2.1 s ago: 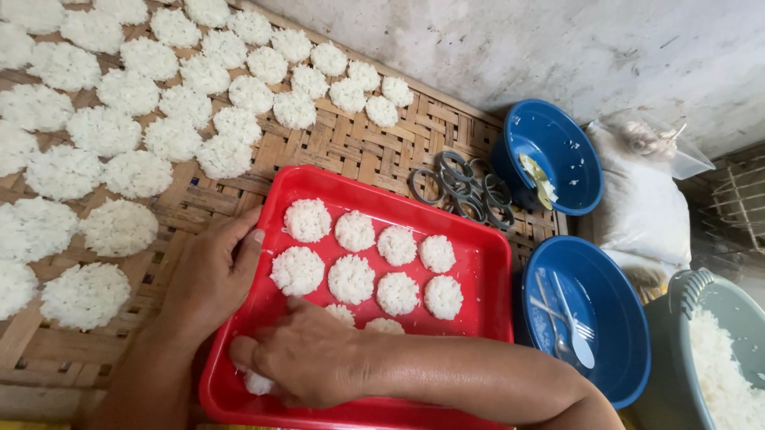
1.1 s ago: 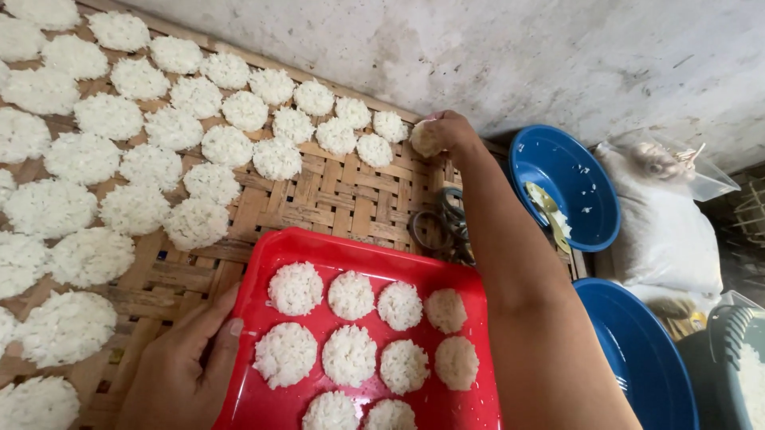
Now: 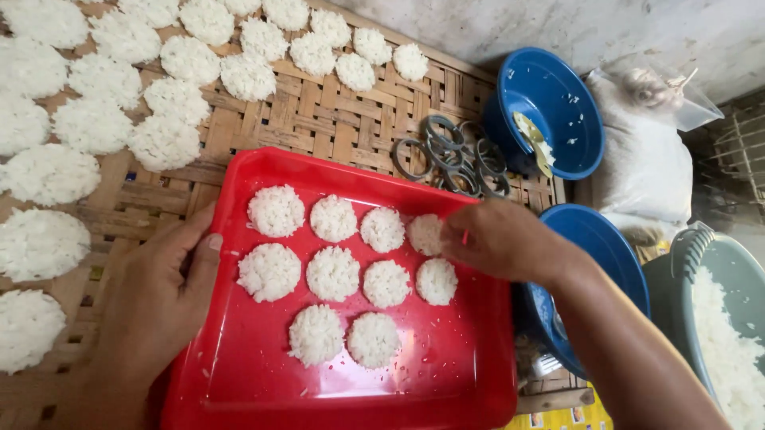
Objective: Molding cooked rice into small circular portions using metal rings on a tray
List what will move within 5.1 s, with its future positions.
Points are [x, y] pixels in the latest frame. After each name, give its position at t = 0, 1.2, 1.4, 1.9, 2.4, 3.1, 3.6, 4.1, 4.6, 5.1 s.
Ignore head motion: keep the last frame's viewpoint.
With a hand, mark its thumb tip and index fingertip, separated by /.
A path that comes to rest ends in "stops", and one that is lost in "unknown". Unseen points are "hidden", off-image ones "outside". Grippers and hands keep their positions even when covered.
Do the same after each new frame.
red plastic tray: [347, 293] [348, 303] [355, 309] [341, 298] [340, 297] [344, 301] [343, 304] [338, 305] [318, 304] [316, 302]
round rice patty: [436, 281] [449, 255] [438, 134] [396, 84] stops
round rice patty: [373, 339] [373, 339] [373, 339] [373, 339] [373, 339] [373, 339] [362, 367] [364, 193] [304, 77] [299, 83]
right hand: [452, 249]/[455, 244] [452, 275]/[440, 237] [449, 121]/[437, 110] [405, 71]/[407, 67] [408, 91]/[399, 78] [386, 380]/[344, 317] [359, 364]/[361, 355] [354, 202]/[344, 176] [312, 62]/[316, 59] [332, 71]/[316, 77]

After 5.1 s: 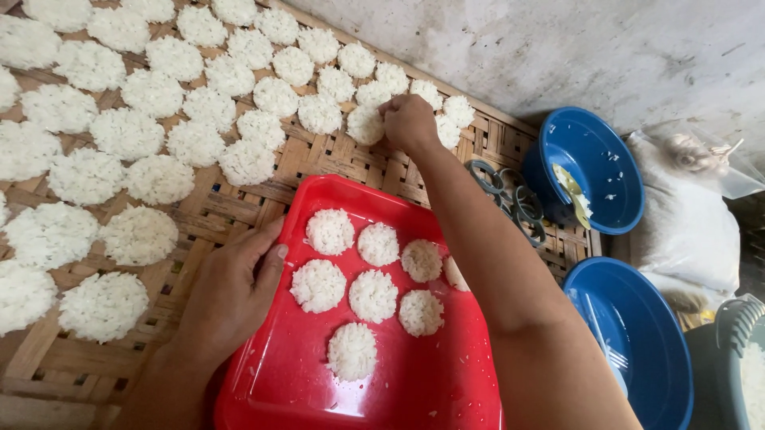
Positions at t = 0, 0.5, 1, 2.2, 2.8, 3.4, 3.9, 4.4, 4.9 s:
red plastic tray: [368, 317] [373, 317] [386, 322] [389, 320] [386, 331] [383, 327] [389, 323] stops
round rice patty: [421, 312] [421, 312] [421, 312] [416, 339] [412, 151] [404, 141] stops
right hand: [396, 116]/[381, 120] [345, 135]/[370, 114] [395, 232]/[401, 232] [421, 364]/[412, 322] [422, 142]/[420, 132] [425, 131]/[415, 128] [426, 194]/[432, 188] [447, 211]/[443, 204] [363, 377]/[347, 333]

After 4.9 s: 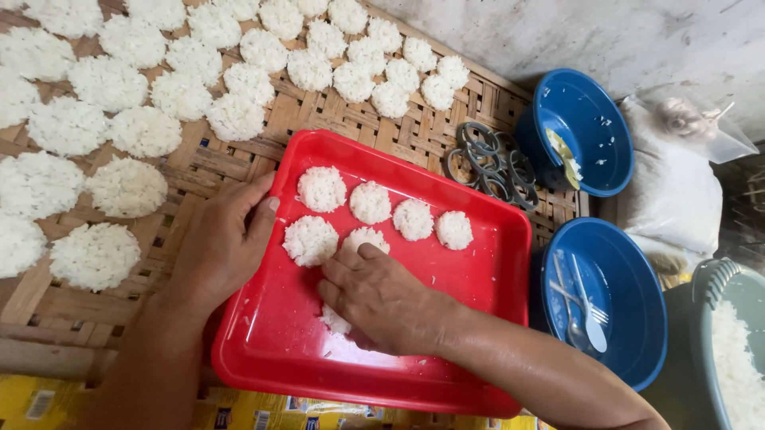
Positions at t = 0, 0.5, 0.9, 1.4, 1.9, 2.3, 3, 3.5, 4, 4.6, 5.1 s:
red plastic tray: [378, 277] [379, 278] [379, 285] [378, 280] [379, 282] [383, 277] [373, 297] [349, 309] [348, 305] [361, 303] [373, 294]
round rice patty: [336, 317] [379, 281] [438, 113] [428, 112] stops
round rice patty: [454, 229] [454, 229] [454, 229] [454, 229] [454, 229] [450, 231] [447, 232] [301, 93] [296, 96] stops
round rice patty: [412, 219] [412, 219] [412, 219] [412, 219] [412, 219] [412, 219] [412, 219] [412, 219] [412, 219] [412, 219] [399, 236]
left hand: [270, 206]/[271, 177] [268, 203]/[276, 176] [273, 206]/[281, 180] [272, 204]/[280, 180] [270, 206]/[279, 179] [286, 227]/[283, 181] [264, 254]/[266, 203] [260, 260]/[274, 224] [261, 260]/[272, 224] [264, 252]/[271, 214] [241, 297]/[236, 228]
right hand: [354, 333]/[337, 290] [385, 311]/[355, 280] [443, 94]/[442, 93] [440, 91]/[437, 93] [458, 137]/[438, 140] [455, 250]/[448, 215] [444, 249]/[430, 228] [314, 82]/[310, 68] [319, 84]/[309, 83] [352, 133]/[350, 143] [409, 257]/[395, 215]

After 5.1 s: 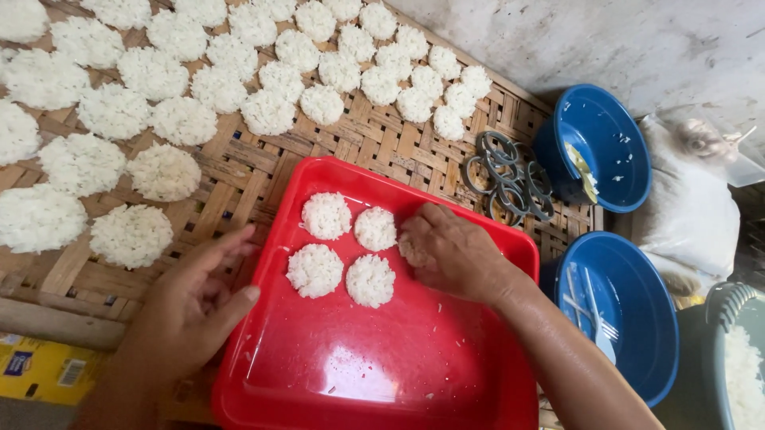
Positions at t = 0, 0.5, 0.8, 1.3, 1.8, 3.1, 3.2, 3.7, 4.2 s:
red plastic tray: [382, 305] [382, 306] [375, 317] [377, 321] [376, 323] [385, 314] [386, 313] [383, 326] [369, 304]
round rice patty: [412, 247] [415, 257] [399, 207] [235, 148] [222, 153] stops
round rice patty: [375, 228] [375, 228] [375, 228] [375, 228] hidden [370, 228] [376, 227] [275, 184] [191, 204]
left hand: [252, 300]/[251, 231] [256, 327]/[258, 254] [262, 325]/[267, 258] [264, 329]/[267, 264] [264, 327]/[265, 262] [266, 321]/[264, 253] [265, 322]/[262, 254] [277, 304]/[271, 252] [272, 304]/[272, 266]
right hand: [420, 268]/[408, 225] [424, 282]/[411, 250] [395, 239]/[375, 195] [228, 123]/[212, 122] [223, 131]/[216, 130] [368, 237]/[380, 207] [374, 235]/[374, 213] [296, 172]/[279, 140] [209, 202]/[202, 174]

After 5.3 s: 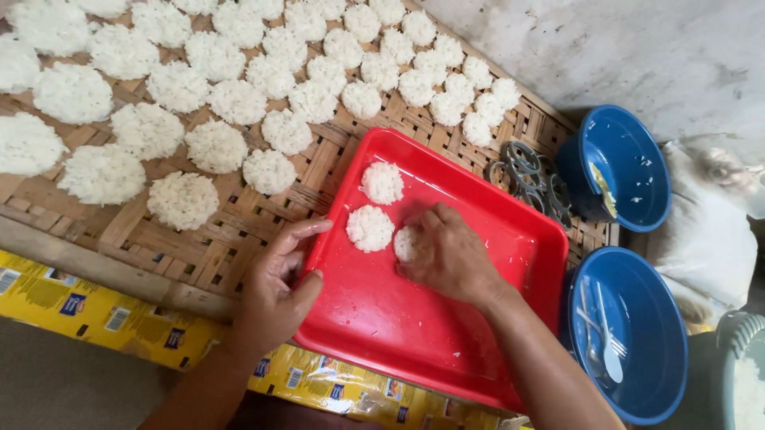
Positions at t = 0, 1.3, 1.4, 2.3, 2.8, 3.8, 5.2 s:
red plastic tray: [433, 275] [417, 274] [418, 274] [428, 273] [426, 271] [416, 269] [435, 270]
round rice patty: [406, 244] [250, 215] [243, 216] [261, 205] stops
round rice patty: [369, 228] [369, 228] [369, 228] [356, 237] [379, 244] [203, 252] [220, 252]
left hand: [317, 279]/[327, 222] [327, 318]/[321, 270] [327, 321]/[323, 271] [327, 320]/[319, 263] [325, 318]/[319, 259] [346, 338]/[334, 294] [354, 351]/[335, 300]
right hand: [404, 274]/[409, 226] [265, 215]/[251, 193] [251, 209]/[237, 186] [356, 236]/[357, 226] [377, 265]/[386, 226] [221, 252]/[212, 220] [383, 205]/[378, 165]

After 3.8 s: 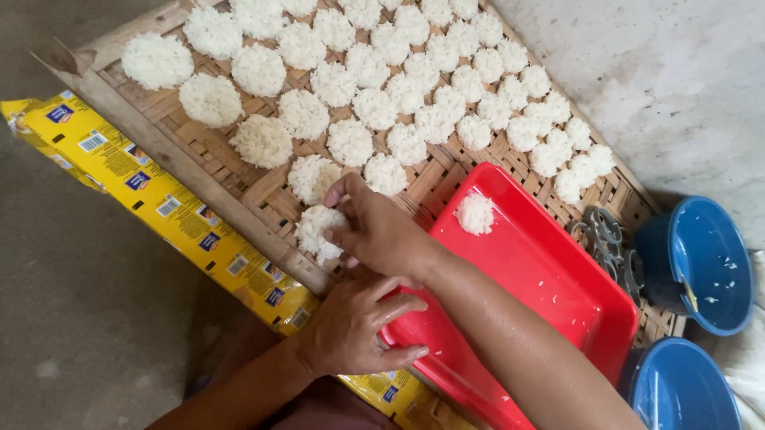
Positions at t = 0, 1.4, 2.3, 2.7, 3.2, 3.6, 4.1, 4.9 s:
red plastic tray: [508, 305] [518, 312] [511, 303] [509, 300] [521, 306] [524, 311] [513, 303] [503, 303]
round rice patty: [475, 214] [475, 224] [272, 197] [265, 201] [271, 200] stops
left hand: [423, 348]/[422, 304] [422, 363]/[417, 310] [428, 360]/[419, 309] [421, 359]/[425, 298] [404, 351]/[395, 330] [413, 345]/[390, 331] [389, 287]/[369, 296] [403, 311]/[385, 308]
right hand: [331, 236]/[332, 206] [469, 237]/[472, 200] [281, 193]/[250, 164] [294, 196]/[262, 179] [255, 193]/[248, 171] [453, 272]/[445, 249] [647, 345]/[645, 328] [617, 277]/[622, 273]

